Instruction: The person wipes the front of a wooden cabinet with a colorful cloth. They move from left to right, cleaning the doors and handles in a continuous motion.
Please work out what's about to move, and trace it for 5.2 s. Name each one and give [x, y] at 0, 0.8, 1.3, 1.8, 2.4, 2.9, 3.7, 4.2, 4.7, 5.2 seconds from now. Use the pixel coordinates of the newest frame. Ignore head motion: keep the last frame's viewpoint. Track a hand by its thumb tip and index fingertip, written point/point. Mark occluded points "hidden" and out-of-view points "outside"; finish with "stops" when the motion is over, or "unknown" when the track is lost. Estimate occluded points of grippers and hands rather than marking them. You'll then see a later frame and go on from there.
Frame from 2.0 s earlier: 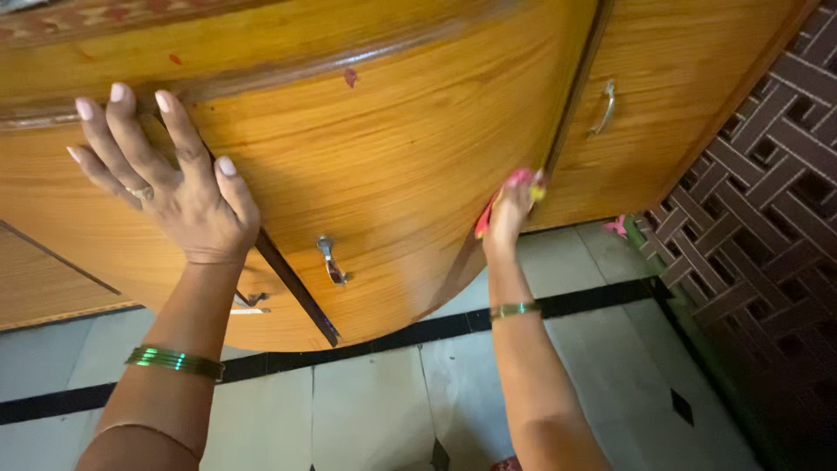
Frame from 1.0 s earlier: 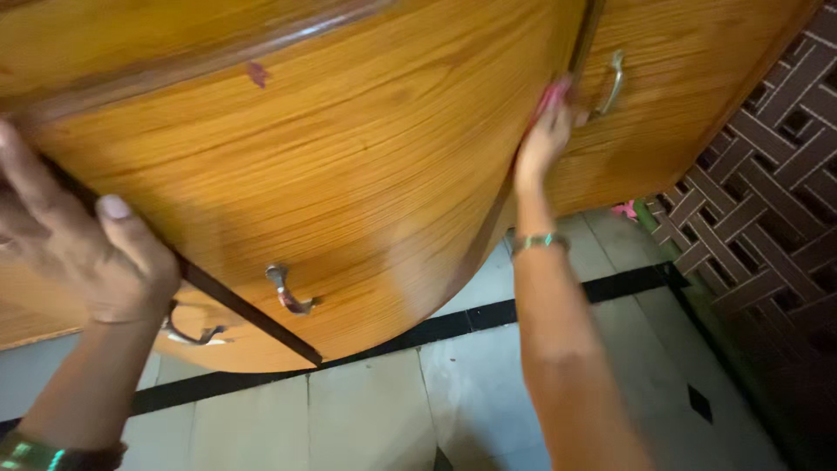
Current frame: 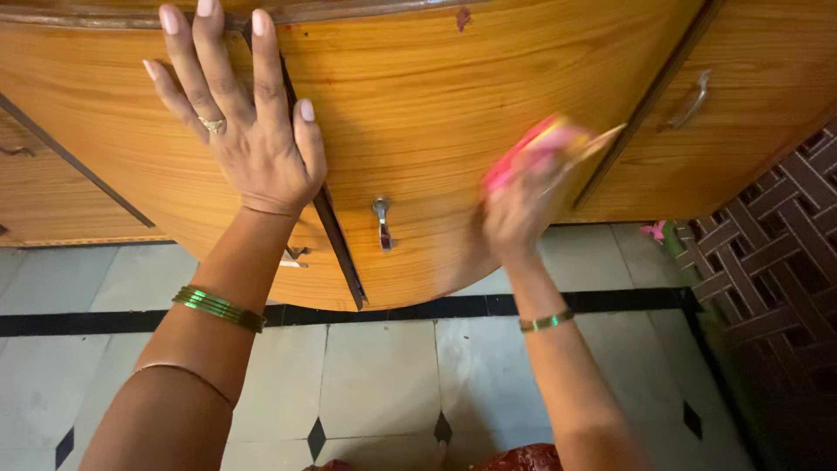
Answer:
pink, red and yellow cloth: [534, 150] [570, 45] [376, 172] [466, 257] outside outside [363, 161] [609, 63] [537, 154] outside
left hand: [294, 98]/[256, 18] [295, 96]/[268, 28] [311, 109]/[303, 43] [316, 119]/[288, 39] [310, 110]/[272, 32] [293, 105]/[251, 28] [317, 105]/[284, 30] [320, 105]/[298, 39] [305, 105]/[299, 40] [306, 106]/[295, 40]
right hand: [503, 179]/[532, 147] [522, 89]/[576, 55] [338, 223]/[343, 181] [458, 270]/[448, 252] [307, 84]/[297, 9] outside [358, 195]/[361, 153] [596, 74]/[623, 45] [500, 179]/[510, 155] [416, 75]/[436, 8]

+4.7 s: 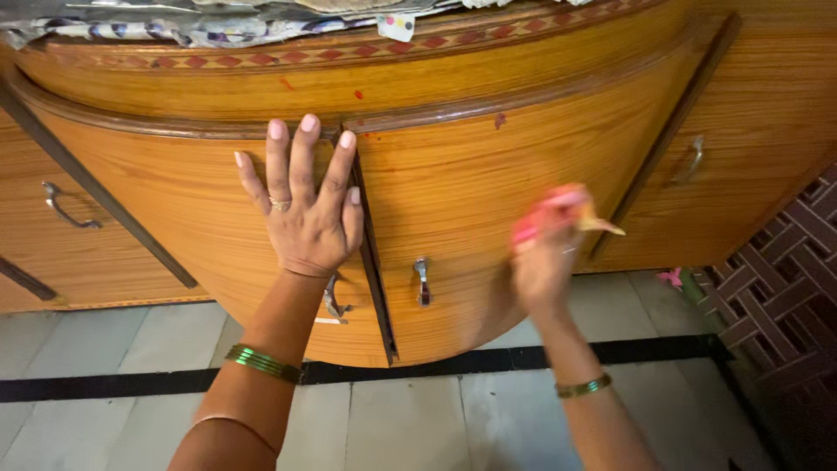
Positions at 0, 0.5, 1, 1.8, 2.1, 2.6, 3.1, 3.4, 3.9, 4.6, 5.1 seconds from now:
pink, red and yellow cloth: [556, 213] [478, 90] [644, 58] [617, 200] [561, 141] [617, 173] [416, 221] [589, 187] [446, 233] [338, 114] [234, 105]
left hand: [351, 186]/[348, 136] [351, 186]/[345, 135] [338, 180]/[328, 127] [338, 180]/[323, 121] [338, 184]/[321, 128] [330, 182]/[317, 124] [332, 185]/[321, 134] [327, 187]/[319, 136] [332, 187]/[331, 137] [301, 179]/[242, 142] [291, 179]/[208, 160]
right hand: [522, 237]/[530, 215] [448, 158]/[466, 108] [654, 77]/[662, 43] [620, 193]/[621, 188] [523, 195]/[526, 176] [571, 198]/[608, 175] [403, 252]/[402, 218] [583, 182]/[609, 161] [431, 263]/[431, 232] [310, 173]/[298, 118] [232, 161]/[201, 133]

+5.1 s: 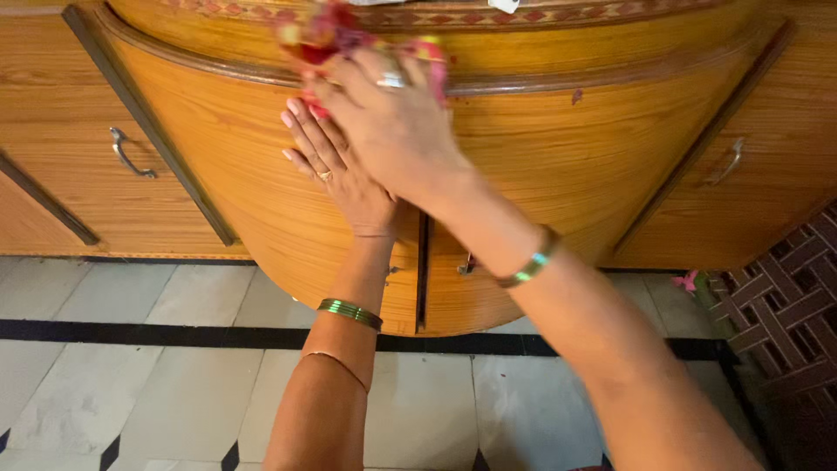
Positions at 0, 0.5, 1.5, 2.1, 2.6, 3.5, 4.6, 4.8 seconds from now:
pink, red and yellow cloth: [351, 47] [718, 51] [637, 51] [486, 67] [451, 64] [463, 179] [623, 206] [617, 222]
left hand: [380, 131]/[309, 103] [448, 185]/[445, 140] [422, 171]/[350, 120] [418, 172]/[349, 122] [417, 173]/[350, 123] [398, 168]/[336, 118] [367, 164]/[314, 117] [367, 161]/[314, 118]
right hand: [338, 103]/[316, 72] [692, 87]/[697, 46] [622, 105]/[614, 70] [475, 105]/[458, 61] [441, 95]/[426, 51] [438, 225]/[451, 177] [626, 209]/[635, 178] [664, 196]/[651, 173]

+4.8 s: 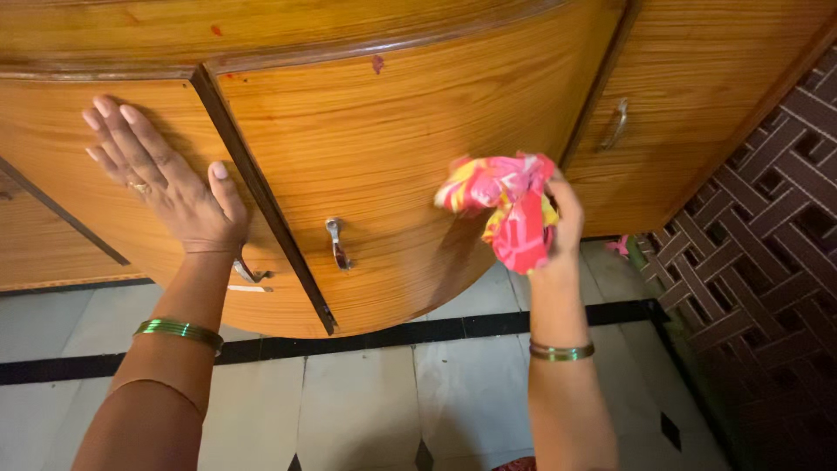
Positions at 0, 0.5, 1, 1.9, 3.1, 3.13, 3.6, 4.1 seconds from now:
pink, red and yellow cloth: [507, 203] [407, 193] [483, 53] [490, 194] [551, 160] [556, 146] [547, 142] [518, 104]
left hand: [212, 164]/[130, 119] [210, 157]/[132, 112] [217, 161]/[144, 112] [451, 122]/[450, 50] [493, 79]/[486, 56] [491, 79]/[483, 58] [486, 82]/[475, 77] unknown
right hand: [547, 172]/[533, 150] [368, 207]/[370, 178] [466, 91]/[490, 64] [481, 205]/[510, 184] [541, 171]/[555, 156] [540, 162]/[557, 146] [522, 173]/[545, 155] [488, 164]/[513, 135]

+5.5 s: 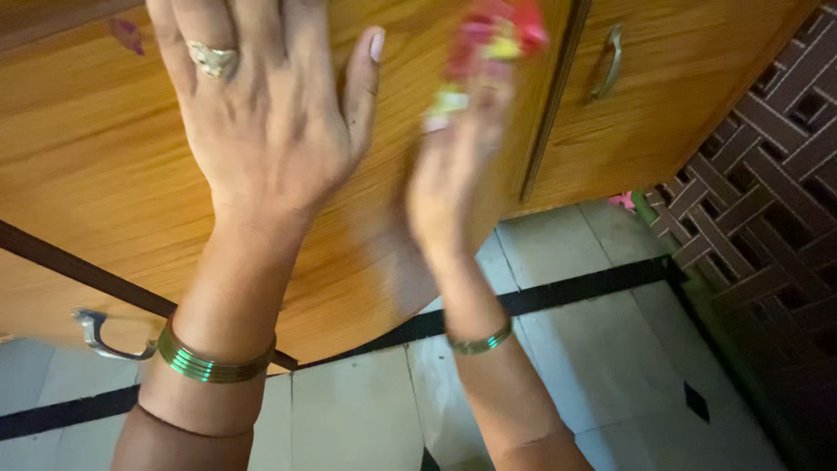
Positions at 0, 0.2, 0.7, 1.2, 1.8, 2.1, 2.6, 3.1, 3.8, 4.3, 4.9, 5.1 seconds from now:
pink, red and yellow cloth: [484, 52] [406, 99] [531, 149] [440, 109] [519, 81] [412, 111] [524, 140] [420, 217] [504, 227] [430, 310] [222, 389] [225, 381]
left hand: [344, 65]/outside [337, 90]/outside [305, 89]/[271, 23] [309, 104]/[289, 32] [311, 103]/[278, 37] [315, 106]/[278, 44] [323, 111]/[280, 41] [329, 118]/[282, 49] [303, 108]/[278, 90] [369, 219]/[351, 162] [234, 373]/[172, 341] [208, 406]/[160, 371]
right hand: [446, 132]/[481, 89] [396, 173]/[415, 121] [520, 158]/[531, 143] [432, 175]/[437, 132] [491, 135]/[506, 107] [412, 183]/[413, 137] [509, 161]/[523, 141] [410, 260]/[391, 240] [490, 229]/[481, 220] [405, 309]/[427, 289] [221, 390]/[219, 382] [211, 362]/[224, 358]

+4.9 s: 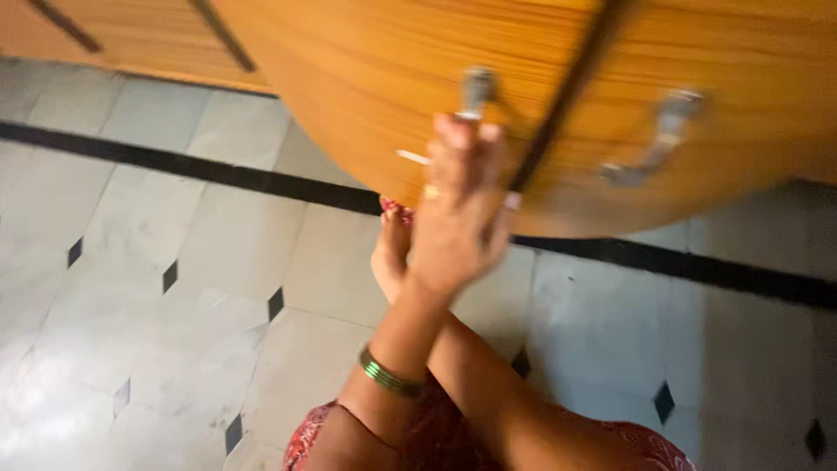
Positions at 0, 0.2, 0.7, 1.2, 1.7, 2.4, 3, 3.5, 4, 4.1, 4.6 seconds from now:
pink, red and yellow cloth: [395, 208] [381, 204] [324, 187] [518, 229] outside outside outside outside outside outside hidden
left hand: [507, 194]/[496, 134] [485, 212]/[499, 157] [468, 190]/[505, 163] [479, 207]/[470, 137] [478, 210]/[451, 134] [508, 222]/[487, 144] [498, 221]/[487, 152] [492, 223]/[467, 144] [532, 259]/[534, 183] [612, 266]/[636, 180] unknown
right hand: [395, 209]/[394, 201] [376, 182]/[387, 183] [329, 209]/[331, 194] [523, 255]/[533, 200] [585, 43]/outside outside outside outside outside outside unknown

